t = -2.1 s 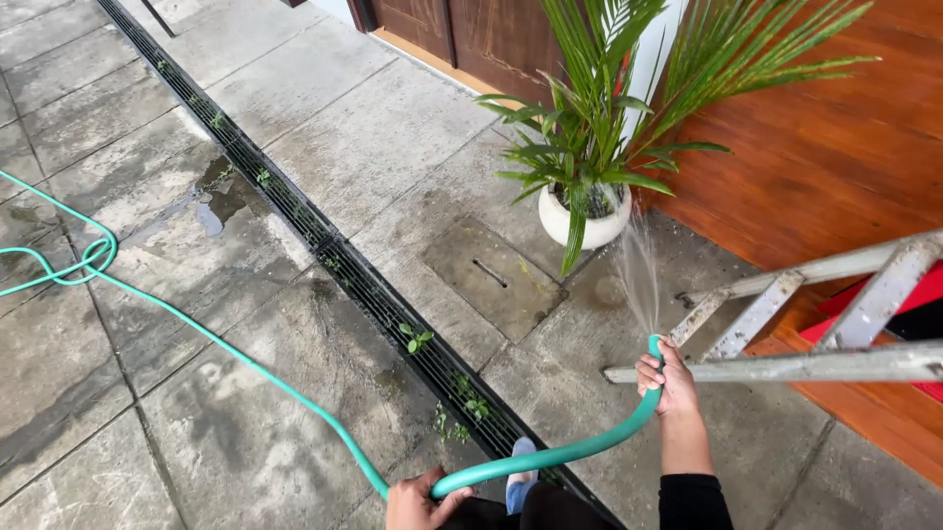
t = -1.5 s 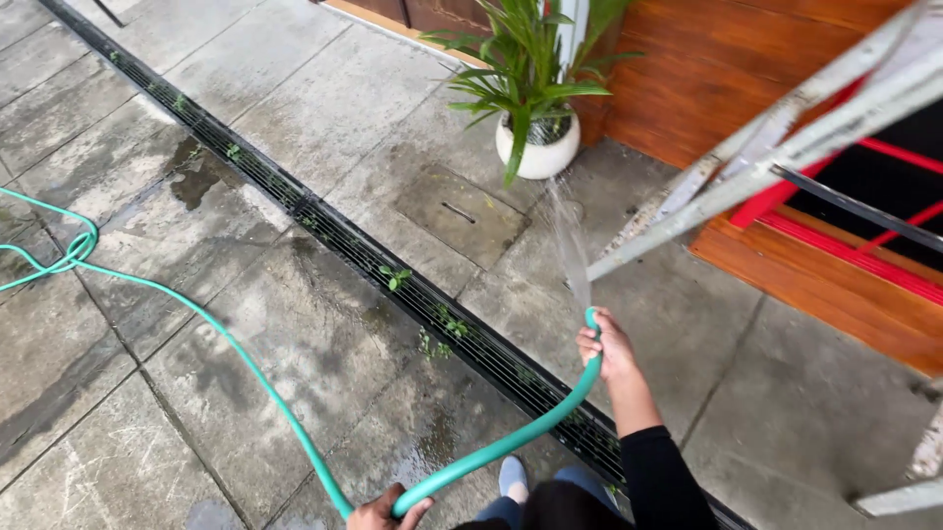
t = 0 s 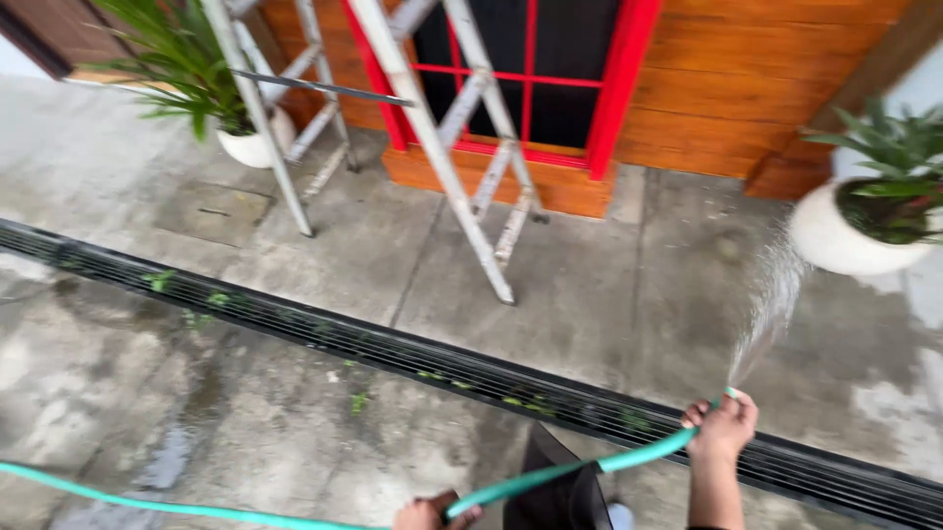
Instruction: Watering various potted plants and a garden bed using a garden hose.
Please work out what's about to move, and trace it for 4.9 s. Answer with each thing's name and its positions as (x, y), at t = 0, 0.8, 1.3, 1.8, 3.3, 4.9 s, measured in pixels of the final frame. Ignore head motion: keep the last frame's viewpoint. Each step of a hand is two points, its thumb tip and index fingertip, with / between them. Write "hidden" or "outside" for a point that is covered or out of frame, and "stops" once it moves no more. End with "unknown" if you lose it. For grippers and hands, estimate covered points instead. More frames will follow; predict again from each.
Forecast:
green garden hose: (567, 470) (846, 381) (936, 369) outside outside outside
right hand: (729, 399)/(737, 401) outside outside outside outside outside

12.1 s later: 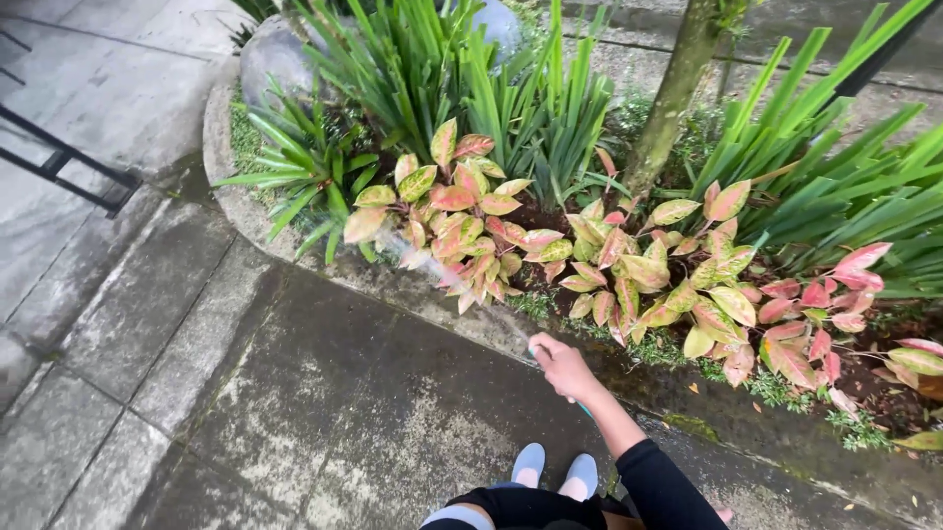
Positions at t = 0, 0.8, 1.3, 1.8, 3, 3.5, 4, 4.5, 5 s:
green garden hose: (585, 409) (603, 420) (650, 465) (698, 499) outside outside outside (643, 409) (646, 419)
right hand: (540, 351)/(528, 352) (560, 343)/(548, 343) (610, 353)/(603, 359) (654, 412)/(641, 410) (662, 342)/(646, 336) (656, 363)/(644, 363) (684, 345)/(671, 344) (642, 399)/(634, 406) (643, 413)/(634, 409)

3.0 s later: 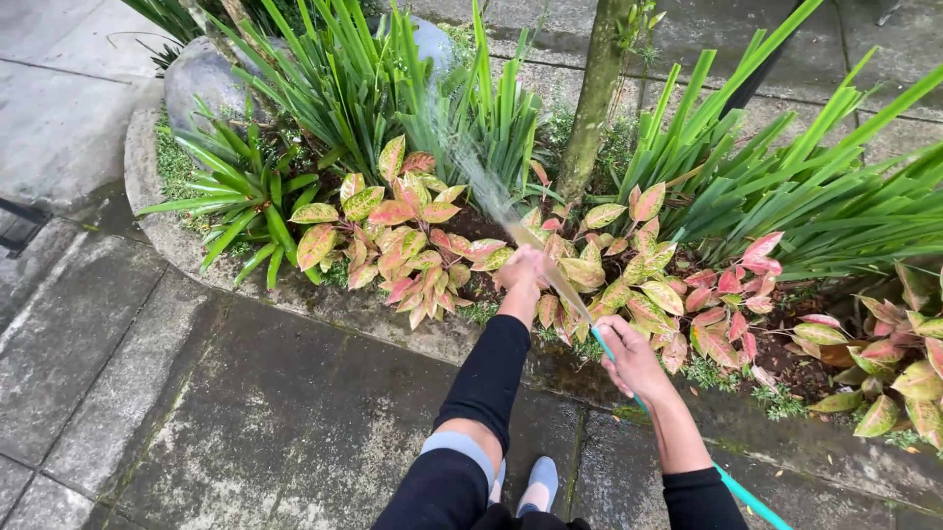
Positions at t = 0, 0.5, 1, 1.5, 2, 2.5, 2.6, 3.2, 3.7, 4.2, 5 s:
green garden hose: (746, 496) (737, 504) (743, 486) (594, 396) (597, 406) (584, 404) (604, 405) (609, 438) (641, 471) (683, 521) outside
left hand: (525, 256)/(523, 246) (396, 368)/(390, 365) unknown
right hand: (603, 328)/(589, 325) (601, 350)/(590, 352) (623, 331)/(612, 331) (592, 386)/(586, 394) (595, 399)/(586, 398) (585, 398)/(577, 401) (602, 398)/(593, 399) (610, 435)/(604, 435) (641, 460)/(636, 463) (680, 511)/(671, 510) outside

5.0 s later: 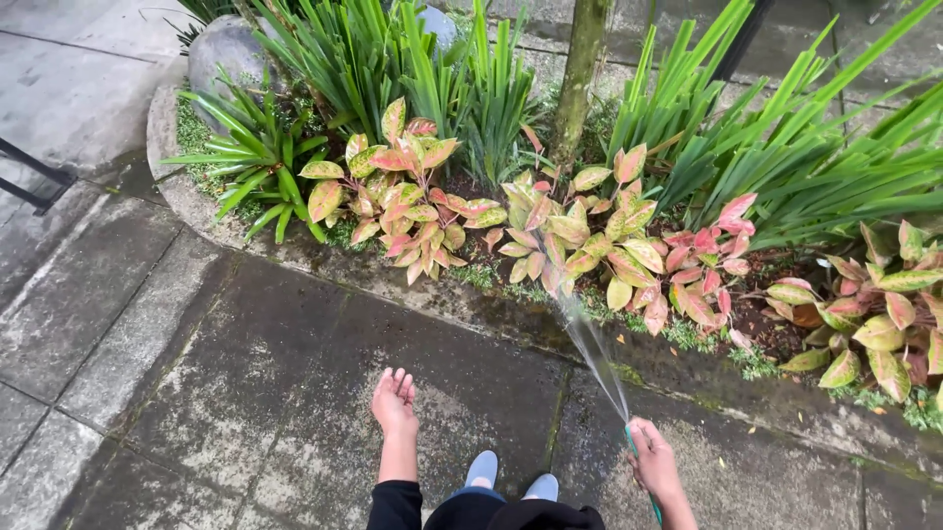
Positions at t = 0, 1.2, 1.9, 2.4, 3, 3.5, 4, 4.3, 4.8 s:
green garden hose: (632, 445) (616, 448) (639, 431) (648, 443) (616, 453) (613, 457) (593, 447) (629, 436) (588, 431)
right hand: (630, 427)/(624, 426) (613, 443)/(608, 437) (642, 426)/(632, 426) (649, 440)/(640, 439) (616, 451)/(607, 451) (613, 456)/(606, 450) (595, 448)/(588, 447) (628, 437)/(622, 431) (591, 433)/(584, 432)

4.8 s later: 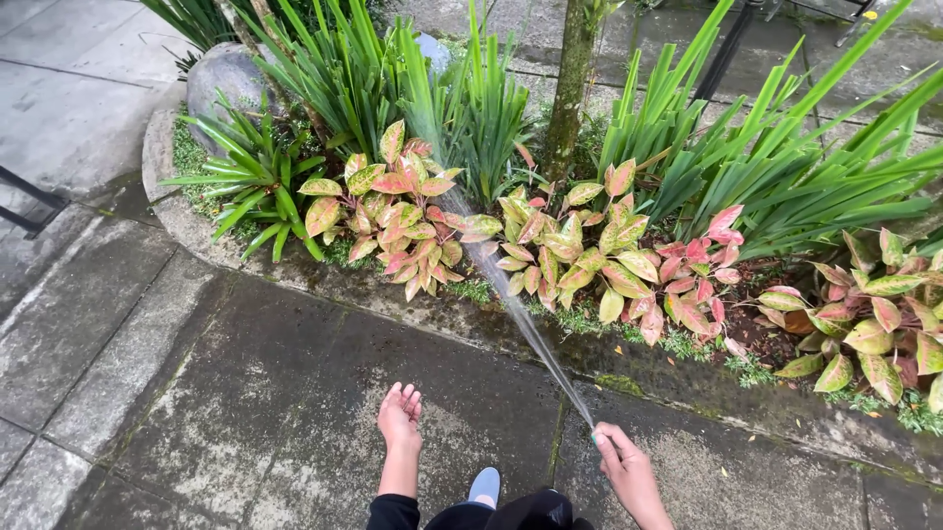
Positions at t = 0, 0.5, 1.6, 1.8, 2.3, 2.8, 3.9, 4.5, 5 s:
green garden hose: (595, 439) (593, 427) (700, 491) outside outside outside (864, 448) (941, 524) outside
left hand: (396, 392)/(398, 384) (395, 401)/(397, 391) (470, 378)/(474, 371) (500, 375)/(503, 369) (541, 369)/(543, 365) (638, 328)/(638, 324) (869, 473)/(873, 484) (925, 518)/outside outside
right hand: (598, 440)/(591, 440) (595, 430)/(586, 429) (702, 486)/(695, 485) (717, 501)/(707, 503) (755, 482)/(745, 482) (819, 418)/(807, 421) (866, 376)/(862, 378) (929, 454)/(925, 453) outside

